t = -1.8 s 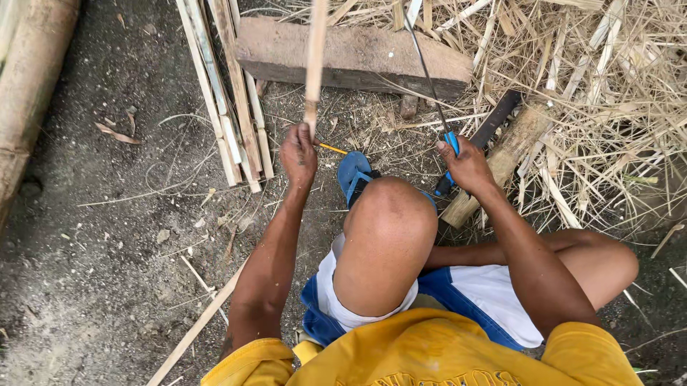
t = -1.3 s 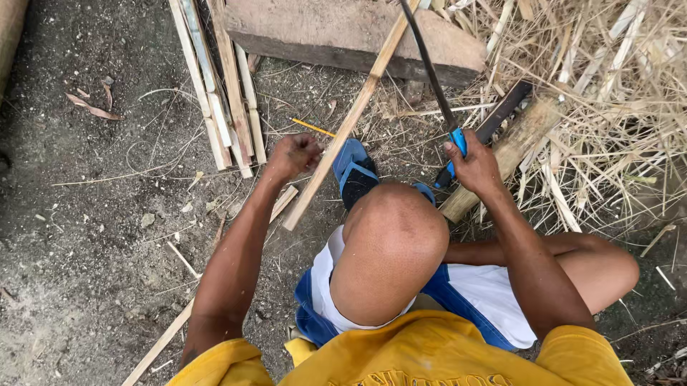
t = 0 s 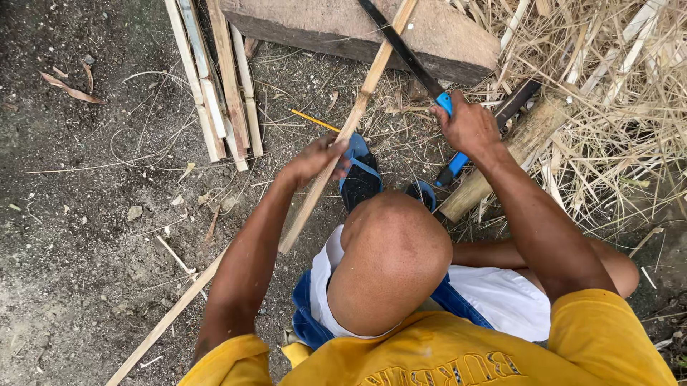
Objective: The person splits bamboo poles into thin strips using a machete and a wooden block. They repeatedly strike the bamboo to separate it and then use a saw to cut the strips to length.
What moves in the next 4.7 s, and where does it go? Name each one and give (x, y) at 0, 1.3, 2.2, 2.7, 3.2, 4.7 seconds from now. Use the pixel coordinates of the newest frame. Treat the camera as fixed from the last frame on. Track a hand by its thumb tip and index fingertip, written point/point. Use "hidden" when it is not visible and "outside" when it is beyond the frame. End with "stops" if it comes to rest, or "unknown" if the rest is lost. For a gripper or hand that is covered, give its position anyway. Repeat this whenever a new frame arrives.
machete with blue handle: (408, 59) (421, 59) (410, 62) (354, 137) (350, 137) (422, 58)
long tan bamboo strip: (351, 123) (337, 147) (321, 153) (327, 146) (347, 132) (357, 128)
left hand: (343, 143)/(339, 138) (325, 163)/(323, 161) (318, 180)/(303, 168) (304, 181)/(297, 174) (333, 159)/(330, 161) (363, 133)/(363, 132)
right hand: (436, 106)/(454, 105) (453, 112)/(475, 103) (437, 112)/(459, 116) (407, 158)/(427, 148) (388, 168)/(406, 159) (442, 99)/(458, 103)

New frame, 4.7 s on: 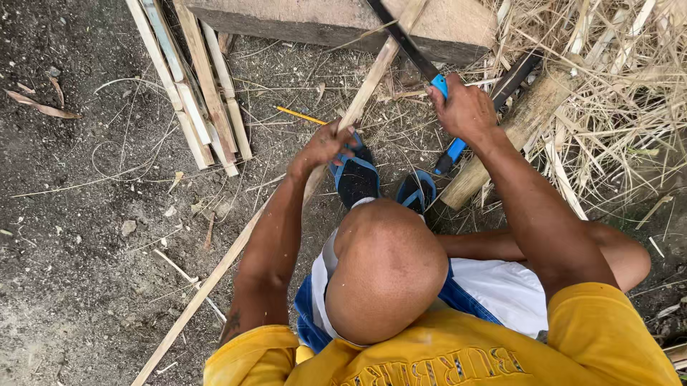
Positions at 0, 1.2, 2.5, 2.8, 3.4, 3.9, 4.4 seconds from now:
machete with blue handle: (408, 47) (366, 92) (359, 107) (458, 41) (438, 53) (334, 136) (392, 109)
long tan bamboo strip: (346, 124) (299, 180) (299, 174) (307, 165) (297, 167) (356, 115) (346, 127)
left hand: (352, 129)/(352, 128) (310, 173)/(305, 179) (295, 188)/(292, 185) (309, 180)/(295, 150) (297, 177)/(292, 161) (334, 156)/(334, 171) (317, 174)/(323, 189)
right hand: (431, 89)/(449, 92) (404, 134)/(423, 131) (402, 142)/(425, 122) (467, 81)/(490, 84) (449, 85)/(474, 81) (383, 155)/(397, 136) (402, 128)/(418, 107)

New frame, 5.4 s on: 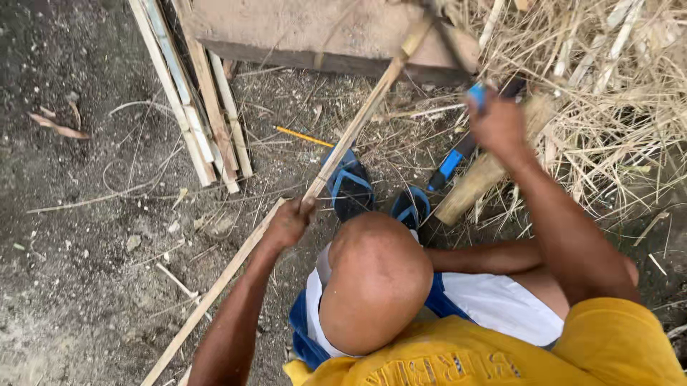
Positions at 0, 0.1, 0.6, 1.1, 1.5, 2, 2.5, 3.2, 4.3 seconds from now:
machete with blue handle: (453, 51) (377, 105) (378, 99) (416, 55) (502, 19) (400, 65) (484, 38) (357, 104) (358, 97)
long tan bamboo strip: (309, 198) (313, 185) (298, 191) (305, 184) (294, 192) (301, 194) (287, 199) (192, 326) (157, 353)
left hand: (311, 200)/(308, 217) (319, 180)/(314, 188) (303, 195)/(294, 196) (315, 184)/(304, 175) (299, 198)/(292, 193) (303, 190)/(302, 188) (295, 194)/(288, 185) (302, 226)/(296, 216) (299, 184)/(297, 164)
right hand: (467, 97)/(485, 93) (411, 145)/(430, 140) (415, 139)/(435, 128) (442, 106)/(464, 104) (487, 71)/(503, 95) (434, 103)/(459, 97) (489, 78)/(509, 80) (386, 144)/(403, 140) (389, 147)/(404, 151)

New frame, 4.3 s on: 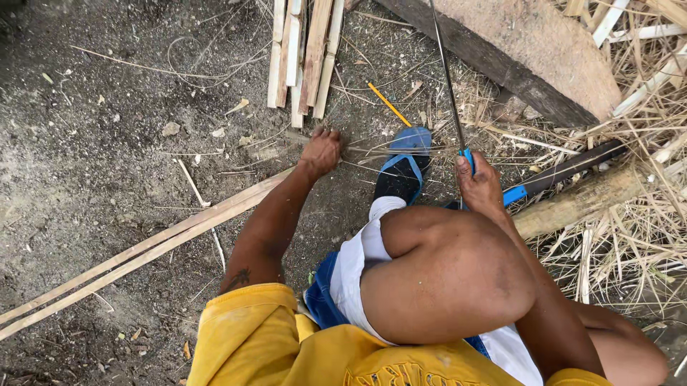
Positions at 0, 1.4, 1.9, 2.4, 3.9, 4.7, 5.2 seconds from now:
machete with blue handle: (452, 96) (503, 76) (428, 64) (415, 50) (439, 102) (523, 73) (467, 83)
thick pale bamboo strip: (317, 48) (317, 48) outside outside (505, 111) (464, 126) (455, 118)
left hand: (340, 150)/(346, 131) outside (330, 90)/(314, 63) (336, 40)/(327, 38) (437, 137)/(429, 154) (393, 155)/(392, 169) (395, 149)/(385, 167)
right hand: (457, 158)/(465, 168) (485, 143)/(484, 154) (434, 131)/(444, 125) (421, 117)/(434, 114) (496, 148)/(516, 138) (522, 132)/(541, 132) (480, 146)/(495, 139)

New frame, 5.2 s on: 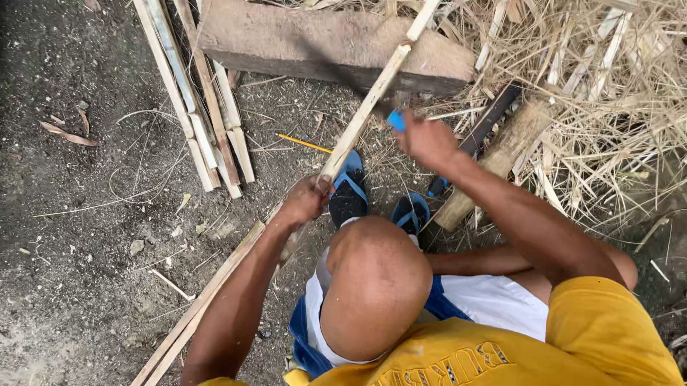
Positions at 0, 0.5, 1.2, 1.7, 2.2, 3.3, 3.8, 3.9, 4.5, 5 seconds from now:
machete with blue handle: (363, 92) (398, 51) (365, 81) (317, 133) (418, 42) (322, 148) (452, 25) (394, 50) (464, 18) (468, 39)
thick pale bamboo strip: (354, 131) (355, 140) (333, 154) (318, 176) (319, 168) (328, 179) (338, 172) (339, 168) (307, 174) (369, 150)
left hand: (329, 176)/(331, 194) (328, 190)/(327, 206) (352, 157)/(340, 150) (325, 180)/(314, 175) (341, 166)/(329, 140) (319, 193)/(306, 187) (346, 177)/(330, 164) (346, 168)/(331, 160) (275, 231)/(261, 222) (341, 102)/(343, 106)
right hand: (403, 136)/(415, 124) (424, 100)/(438, 88) (398, 142)/(419, 126) (403, 119)/(422, 101) (440, 92)/(463, 84) (402, 132)/(419, 119) (450, 74)/(472, 74) (418, 105)/(437, 97) (474, 74)/(492, 77) (450, 96)/(448, 108)

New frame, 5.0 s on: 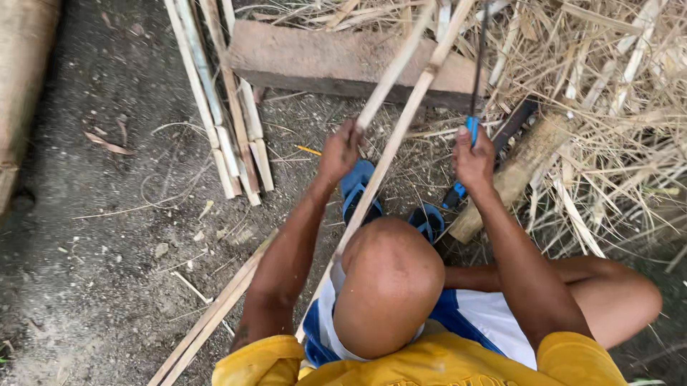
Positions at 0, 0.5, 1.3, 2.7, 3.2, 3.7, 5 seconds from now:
machete with blue handle: (478, 75) (404, 107) (414, 97) (395, 113) (452, 80) (383, 129) (556, 57)
thick pale bamboo strip: (381, 166) (381, 166) (381, 166) (348, 184) (327, 201) (341, 191) (318, 205)
pale split-off bamboo sliver: (389, 77) (374, 89) (342, 67) hidden hidden hidden hidden
left hand: (357, 129)/(359, 132) (359, 111)/(364, 114) (349, 69)/(349, 60) (347, 189)/(345, 188) (329, 207)/(327, 214) (341, 198)/(337, 207) (311, 220)/(308, 212)
right hand: (461, 127)/(459, 138) (414, 141)/(422, 148) (418, 153)/(419, 170) (417, 154)/(441, 146) (466, 121)/(485, 122) (413, 159)/(431, 153) (534, 84)/(538, 108)

